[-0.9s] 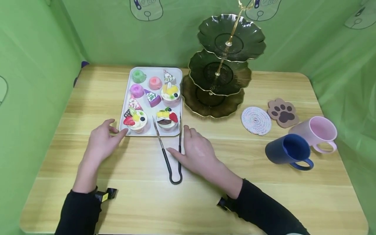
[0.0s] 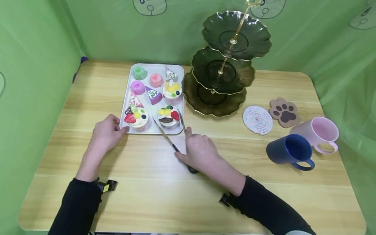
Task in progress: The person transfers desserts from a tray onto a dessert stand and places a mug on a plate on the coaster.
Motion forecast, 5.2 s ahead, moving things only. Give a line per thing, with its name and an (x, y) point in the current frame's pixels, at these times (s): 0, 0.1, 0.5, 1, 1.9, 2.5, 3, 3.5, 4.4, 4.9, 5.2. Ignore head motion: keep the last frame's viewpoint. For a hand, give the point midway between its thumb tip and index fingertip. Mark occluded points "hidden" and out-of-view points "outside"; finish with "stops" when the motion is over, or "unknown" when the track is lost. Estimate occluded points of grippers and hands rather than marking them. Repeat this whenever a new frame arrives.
metal tongs with black handles: (180, 143) (181, 142) (182, 137) (187, 132) (194, 131) (219, 128) (237, 124) (241, 113) (250, 113) (216, 128) (201, 120)
cupcake with chocolate and strawberry topping: (168, 117) (168, 117) (168, 117) (168, 117) (169, 118) (196, 109) (218, 104) (227, 95) stops
right hand: (183, 140) (186, 139) (188, 136) (190, 134) (197, 132) (221, 130) (239, 127) (244, 121) (253, 119) (219, 130) (204, 120)

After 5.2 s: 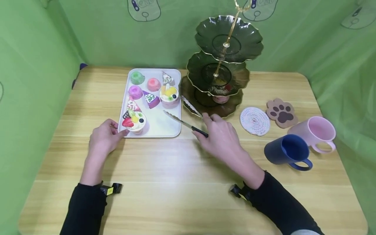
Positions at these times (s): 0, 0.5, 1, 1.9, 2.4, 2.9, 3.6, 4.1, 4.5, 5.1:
metal tongs with black handles: (197, 122) (189, 113) (184, 107) (185, 111) (205, 113) (216, 109) (216, 106) (226, 123) (197, 133) (161, 131)
cupcake with orange fruit and blueberry topping: (169, 95) (169, 95) (167, 95) (164, 97) (183, 95) (200, 92) stops
right hand: (200, 122) (193, 113) (188, 109) (188, 112) (207, 114) (218, 115) (219, 114) (229, 126) (199, 134) (167, 133)

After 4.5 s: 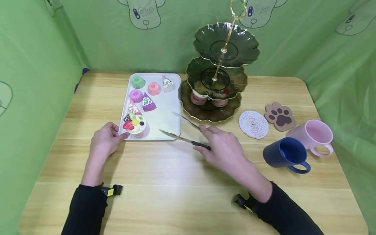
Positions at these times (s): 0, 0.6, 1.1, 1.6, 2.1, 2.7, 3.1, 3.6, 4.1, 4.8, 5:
metal tongs with black handles: (196, 135) (161, 134) (161, 133) (183, 131) (227, 125) (230, 119) (230, 116) (240, 124) (219, 132) (180, 99) (179, 98)
cupcake with strawberry, blueberry and wafer: (135, 125) (135, 125) (138, 124) (160, 119) (206, 109) (212, 104) stops
right hand: (198, 136) (166, 136) (166, 134) (189, 133) (228, 127) (232, 121) (232, 118) (242, 128) (223, 133) (183, 101) (182, 101)

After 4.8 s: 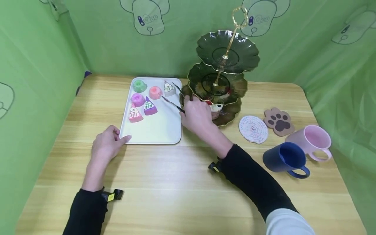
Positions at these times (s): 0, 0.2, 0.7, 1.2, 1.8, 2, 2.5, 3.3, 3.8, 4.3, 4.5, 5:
metal tongs with black handles: (182, 103) (181, 102) (180, 103) (190, 109) (249, 112) (253, 106) (247, 91) (237, 124) (186, 129) (167, 122) (165, 119) (169, 120)
white cake slice: (169, 88) (169, 88) (168, 89) (170, 92) (223, 87) (230, 85) (229, 77) stops
right hand: (185, 105) (184, 105) (184, 107) (194, 112) (251, 116) (255, 111) (248, 95) (241, 127) (189, 130) (171, 124) (168, 121) (173, 123)

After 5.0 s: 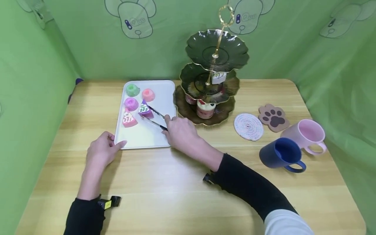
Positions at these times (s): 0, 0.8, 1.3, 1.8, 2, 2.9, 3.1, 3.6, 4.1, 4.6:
metal tongs with black handles: (163, 122) (219, 98) (217, 97) (214, 119) (189, 130) (147, 130) (150, 130) (184, 125) (232, 110) (228, 103)
purple cake slice: (145, 110) (199, 75) (199, 78) stops
pink cake slice: (129, 119) (129, 119) (129, 119) (129, 119) (129, 119) (129, 119) (133, 120) (160, 107) (211, 87) (209, 86)
right hand: (167, 125) (219, 99) (219, 101) (215, 119) (191, 130) (149, 131) (154, 132) (187, 126) (232, 110) (229, 105)

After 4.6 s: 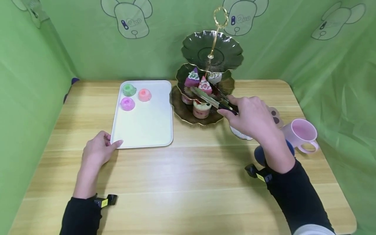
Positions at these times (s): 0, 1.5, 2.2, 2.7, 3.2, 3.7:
metal tongs with black handles: (223, 102) (156, 105) (179, 106) (247, 86) (250, 62) (255, 59)
round peach-pink jelly: (145, 95) (144, 95) (154, 89) (214, 58) (225, 46) (220, 46)
right hand: (224, 104) (160, 108) (180, 107) (248, 90) (250, 64) (255, 59)

